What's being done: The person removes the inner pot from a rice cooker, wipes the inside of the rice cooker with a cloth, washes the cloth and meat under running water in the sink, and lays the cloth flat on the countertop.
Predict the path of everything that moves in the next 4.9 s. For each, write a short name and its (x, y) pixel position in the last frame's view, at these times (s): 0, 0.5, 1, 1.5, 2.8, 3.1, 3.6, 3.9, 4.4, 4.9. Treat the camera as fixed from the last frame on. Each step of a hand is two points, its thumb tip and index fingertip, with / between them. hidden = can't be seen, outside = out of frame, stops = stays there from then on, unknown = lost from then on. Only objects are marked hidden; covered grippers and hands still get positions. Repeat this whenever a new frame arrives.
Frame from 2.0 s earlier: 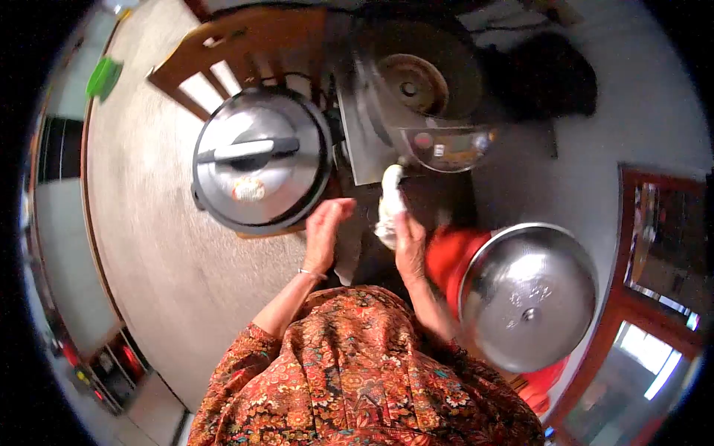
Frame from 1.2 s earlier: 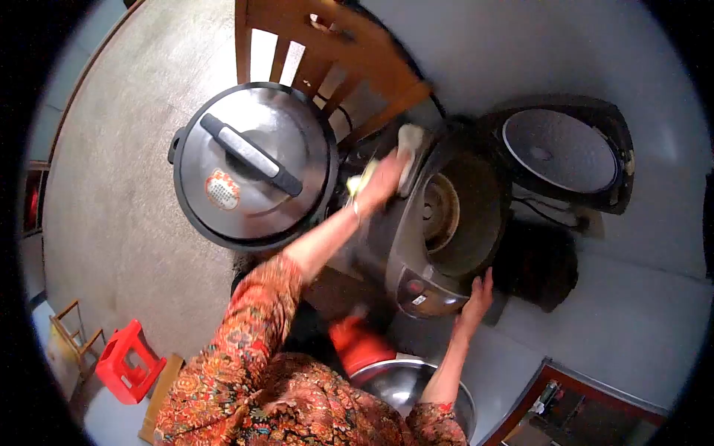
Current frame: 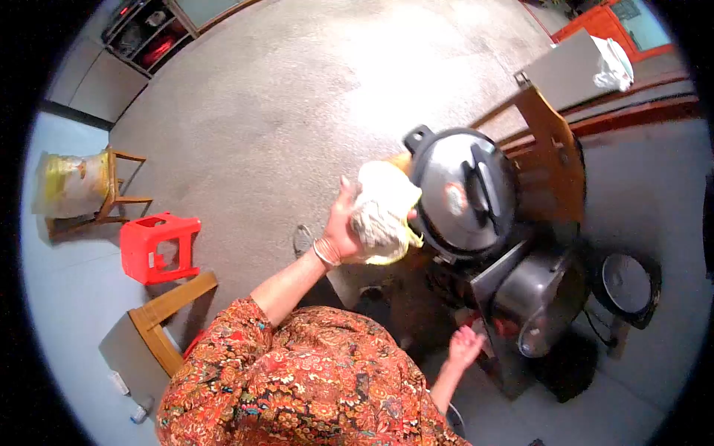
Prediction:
white cloth with yellow trim: (385, 212) (230, 108) (186, 14) outside hidden hidden outside outside outside outside
left hand: (344, 174)/(399, 182) (188, 99)/(225, 85) (162, 32)/(168, 27) outside unknown
right hand: (485, 337)/(471, 333) (256, 147)/(275, 125) outside outside unknown

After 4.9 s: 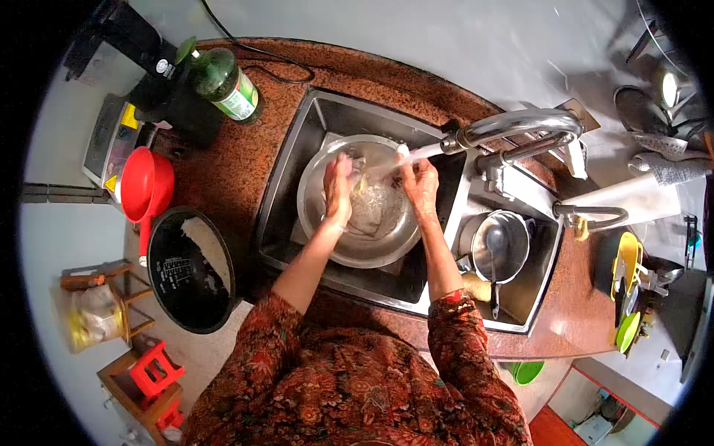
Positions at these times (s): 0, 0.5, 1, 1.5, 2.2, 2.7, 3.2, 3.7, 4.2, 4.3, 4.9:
white cloth with yellow trim: (374, 173) (368, 177) (364, 176) (387, 183) (380, 182) (374, 179) (383, 168) (375, 172) (381, 188) (390, 210) (374, 196)
left hand: (347, 158)/(351, 161) (356, 164)/(378, 168) (371, 179)/(380, 176) (384, 176)/(387, 187) (374, 173)/(381, 180) (374, 166)/(381, 173) (377, 171)/(372, 142) (369, 167)/(377, 168) (376, 177)/(383, 183) (365, 174)/(375, 177) (373, 176)/(380, 177)
right hand: (402, 164)/(407, 163) (371, 174)/(375, 169) (367, 177)/(372, 177) (388, 170)/(386, 175) (381, 164)/(382, 175) (380, 168)/(378, 173) (391, 170)/(396, 155) (368, 168)/(373, 180) (384, 162)/(382, 179) (373, 170)/(371, 183) (379, 164)/(376, 183)

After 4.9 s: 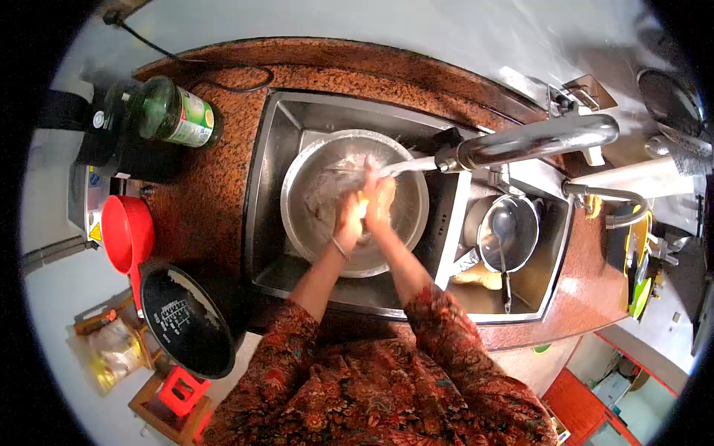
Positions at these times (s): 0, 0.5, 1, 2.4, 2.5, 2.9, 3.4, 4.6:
white cloth with yellow trim: (364, 203) (354, 202) hidden (363, 199) (365, 209) (356, 210) (373, 223) (361, 188)
left hand: (359, 180)/(368, 179) (352, 166)/(369, 180) (333, 186)/(360, 181) (335, 172)/(348, 175) (340, 186)/(346, 180) (337, 209)/(335, 204) (362, 225)/(365, 217) (341, 194)/(355, 191)
right hand: (364, 168)/(364, 187) (366, 206)/(372, 170) (335, 199)/(349, 196) (381, 177)/(375, 170) (383, 195)/(377, 183) (390, 202)/(396, 203) (391, 182)/(379, 192) (373, 161)/(380, 175)

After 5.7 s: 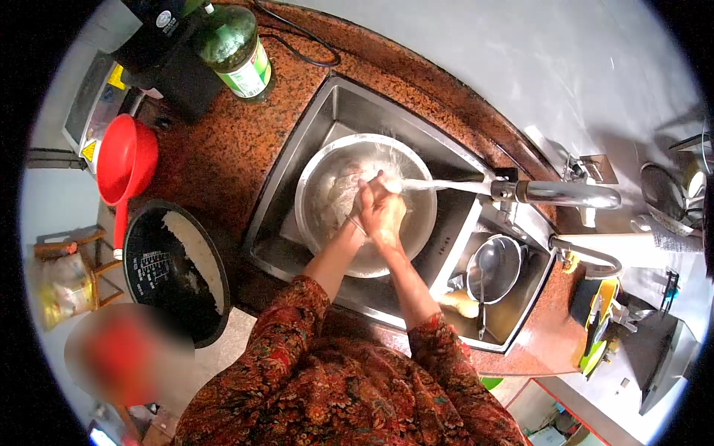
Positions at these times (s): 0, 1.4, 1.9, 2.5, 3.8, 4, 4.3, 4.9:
white cloth with yellow trim: (385, 185) (353, 246) (367, 245) (351, 195) (361, 203) (360, 201) (356, 203) (353, 232)
left hand: (378, 181)/(389, 185) (347, 239)/(367, 237) (366, 229)/(385, 231) (379, 220)/(379, 225) (394, 221)/(389, 224) (386, 211)/(382, 213) (383, 220)/(377, 217) (353, 249)/(352, 229)
right hand: (365, 186)/(372, 193) (416, 225)/(418, 226) (453, 225)/(428, 225) (341, 200)/(351, 175) (341, 180)/(346, 192) (341, 177)/(346, 188) (347, 183)/(350, 191) (362, 210)/(360, 200)

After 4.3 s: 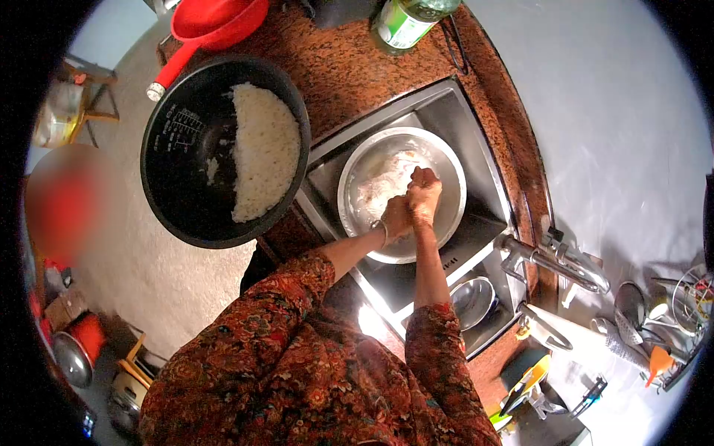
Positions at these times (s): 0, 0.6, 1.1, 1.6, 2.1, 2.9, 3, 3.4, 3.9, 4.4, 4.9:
white cloth with yellow trim: (409, 190) (411, 212) (417, 217) (427, 231) (446, 244) (384, 265) (390, 278) (379, 267) (368, 394) (416, 431) (443, 442)
left hand: (421, 216)/(416, 211) (406, 227)/(410, 210) (405, 212)/(415, 213) (419, 222)/(432, 213) (403, 187)/(413, 184) (409, 255)/(415, 246) (403, 257)/(414, 244) (395, 257)/(414, 239) (421, 420)/(441, 410) (396, 398)/(402, 384) (446, 443)/(452, 427)
right hand: (416, 170)/(413, 178) (431, 200)/(431, 190) (428, 228)/(419, 216) (450, 244)/(437, 229) (490, 252)/(479, 247) (493, 289)/(470, 279) (477, 251)/(466, 243) (435, 328)/(430, 310) (383, 385)/(403, 374) (416, 429)/(433, 428) (432, 441)/(450, 440)

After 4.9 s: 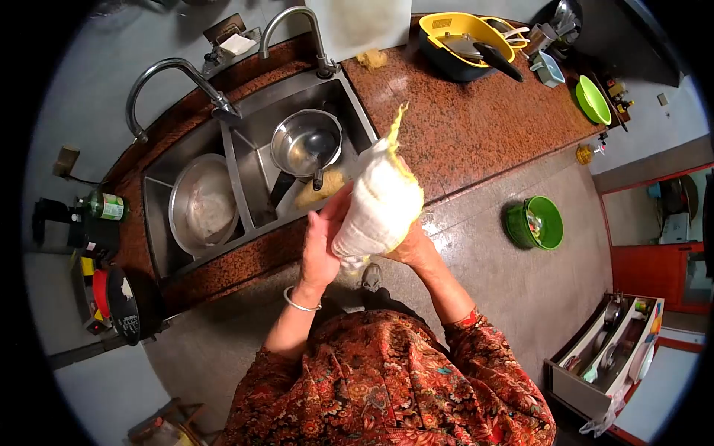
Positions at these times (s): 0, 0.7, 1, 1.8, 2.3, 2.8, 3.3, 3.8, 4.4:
white cloth with yellow trim: (377, 206) (220, 183) (194, 206) (166, 186) (179, 204) (193, 192) outside outside outside
left hand: (306, 213)/(347, 186) (184, 180)/(210, 152) (167, 204)/(187, 172) (155, 184)/(163, 160) (151, 224)/(150, 198) (163, 215)/(168, 186) (225, 237)/(242, 223) (234, 252)/(245, 239) (232, 283)/(239, 266)
right hand: (353, 232)/(350, 195) (268, 259)/(249, 239) (269, 159)/(246, 175) (230, 163)/(218, 183) (238, 184)/(231, 186) (228, 153)/(224, 148) unknown

